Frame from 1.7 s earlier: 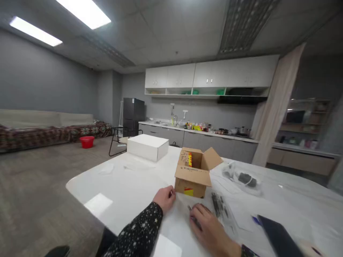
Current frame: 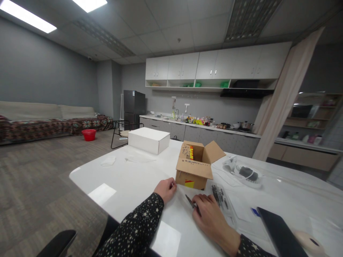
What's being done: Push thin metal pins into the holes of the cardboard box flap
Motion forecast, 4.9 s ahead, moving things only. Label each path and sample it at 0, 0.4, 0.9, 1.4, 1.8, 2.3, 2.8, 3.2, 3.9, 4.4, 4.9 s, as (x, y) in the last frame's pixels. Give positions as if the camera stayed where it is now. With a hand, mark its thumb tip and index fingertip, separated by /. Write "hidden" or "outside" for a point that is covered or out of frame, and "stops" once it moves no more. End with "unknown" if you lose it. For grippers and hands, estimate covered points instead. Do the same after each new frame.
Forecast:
thin metal pin: hidden hidden (194, 200) (195, 196) (198, 196) (199, 197) (200, 198) (199, 199) (201, 199) (215, 162) (213, 152)
right hand: (199, 208)/(194, 206) (199, 207)/(194, 205) (200, 207)/(194, 205) (200, 198)/(197, 201) (200, 196)/(195, 196) (199, 197)/(196, 198) (199, 197)/(196, 199) (199, 199)/(196, 199) (202, 199)/(201, 203) (215, 158)/(216, 155) (212, 147)/(212, 145)

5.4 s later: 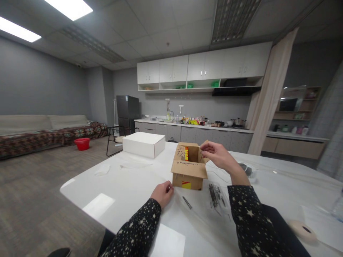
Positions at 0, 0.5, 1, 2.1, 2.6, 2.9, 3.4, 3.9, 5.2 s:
right hand: (202, 153)/(200, 150) (201, 155)/(199, 154) (201, 155)/(199, 154) (200, 158)/(197, 157) (200, 158)/(198, 157) (201, 158)/(198, 157) (200, 158)/(198, 157) stops

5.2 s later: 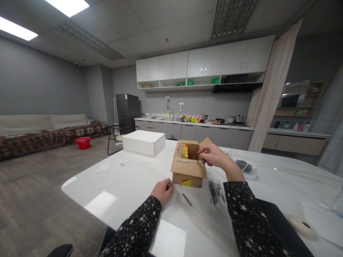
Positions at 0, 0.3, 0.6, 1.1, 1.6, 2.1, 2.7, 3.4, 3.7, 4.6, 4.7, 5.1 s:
right hand: (201, 158)/(198, 156) (202, 157)/(197, 155) (202, 157)/(198, 156) (201, 163)/(197, 165) (201, 162)/(198, 164) (201, 162)/(198, 165) (199, 160)/(197, 161) (178, 175)/(180, 179) (172, 199)/(172, 202) (191, 202)/(192, 203) (191, 203)/(192, 203) (190, 195)/(190, 192)

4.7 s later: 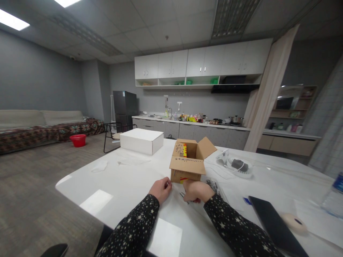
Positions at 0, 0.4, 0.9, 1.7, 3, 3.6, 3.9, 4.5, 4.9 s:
thin metal pin: (184, 196) (183, 194) (183, 190) (200, 161) (202, 154) (201, 157) stops
right hand: (190, 201)/(191, 201) (189, 193)/(189, 190) (190, 192)/(186, 192) (207, 161)/(204, 160) (205, 154)/(204, 152) (204, 154)/(204, 153) (204, 154)/(202, 152) (203, 156)/(199, 152) (205, 158)/(199, 153)

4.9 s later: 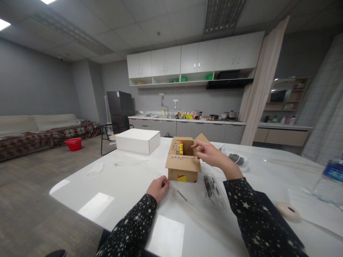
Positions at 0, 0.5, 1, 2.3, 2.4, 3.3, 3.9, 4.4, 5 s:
right hand: (198, 154)/(192, 150) (199, 156)/(195, 154) (199, 154)/(196, 155) (199, 157)/(195, 158) (200, 157)/(195, 159) (197, 158)/(193, 160) (182, 188)/(181, 194) (186, 198)/(187, 200) (181, 196)/(184, 196)

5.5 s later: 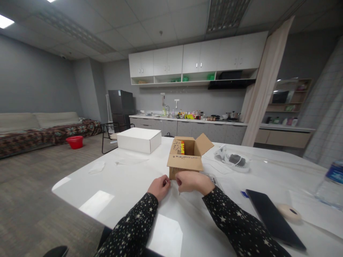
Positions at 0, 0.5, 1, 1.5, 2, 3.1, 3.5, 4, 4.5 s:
thin metal pin: (179, 192) (182, 181) (203, 156) (201, 152) (200, 152) (199, 155) hidden hidden hidden
right hand: (183, 190)/(181, 189) (189, 178)/(187, 177) (206, 152)/(204, 153) (202, 149)/(202, 148) (202, 150)/(201, 148) (203, 153)/(200, 153) (203, 159)/(199, 160) stops

